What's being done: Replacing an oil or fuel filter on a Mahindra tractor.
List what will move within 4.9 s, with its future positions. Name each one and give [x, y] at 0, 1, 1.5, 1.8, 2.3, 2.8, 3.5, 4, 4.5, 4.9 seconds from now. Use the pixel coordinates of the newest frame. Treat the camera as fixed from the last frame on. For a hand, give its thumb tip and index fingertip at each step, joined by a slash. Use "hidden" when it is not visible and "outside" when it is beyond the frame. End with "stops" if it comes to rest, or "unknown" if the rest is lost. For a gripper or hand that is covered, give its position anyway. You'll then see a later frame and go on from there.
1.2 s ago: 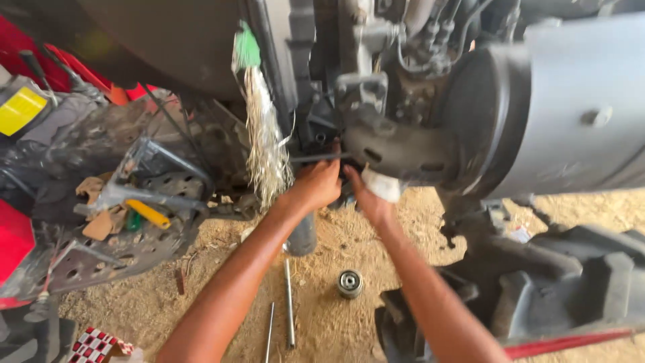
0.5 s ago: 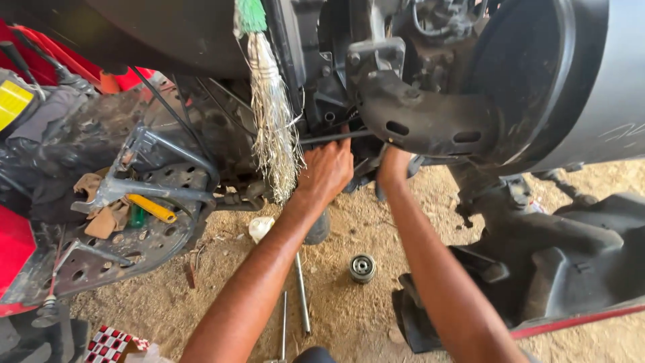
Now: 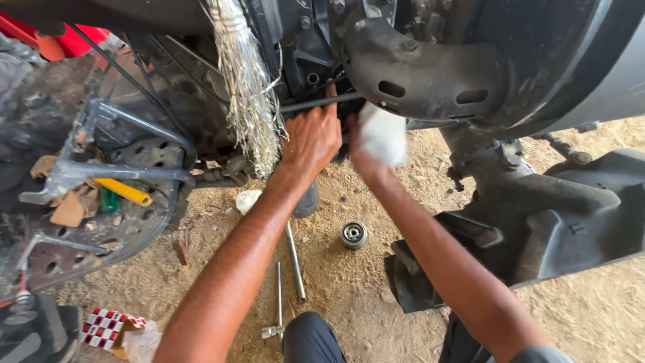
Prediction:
grey-white cloth rag: [383, 134] [380, 136] [362, 123] [353, 126] [364, 128] [362, 122] [373, 131] [360, 126] [354, 118] [374, 119]
left hand: [330, 113]/[326, 83] [322, 112]/[322, 76] [316, 111]/[320, 80] [326, 114]/[324, 73] [325, 110]/[323, 70] [326, 107]/[321, 69] [323, 105]/[319, 68] [321, 106]/[317, 69] [323, 104]/[318, 69] [317, 109]/[317, 66]
right hand: [377, 105]/[371, 106] [378, 163]/[361, 133] [373, 146]/[366, 109] [361, 134]/[366, 93] [365, 138]/[375, 96] [395, 78]/[386, 69] [391, 80]/[378, 79] [380, 85]/[354, 81] [384, 99]/[355, 79] [367, 113]/[359, 120]

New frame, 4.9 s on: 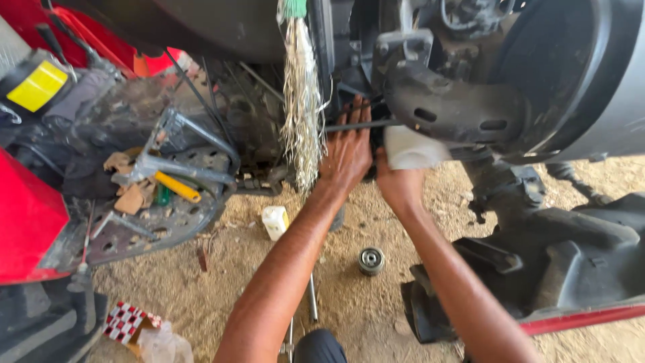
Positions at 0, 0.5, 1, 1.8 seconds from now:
grey-white cloth rag: [411, 149] [390, 119] [394, 131] [397, 125]
right hand: [405, 143]/[395, 149] [393, 126]/[374, 117] [392, 163]/[377, 145] [389, 148]/[377, 126]

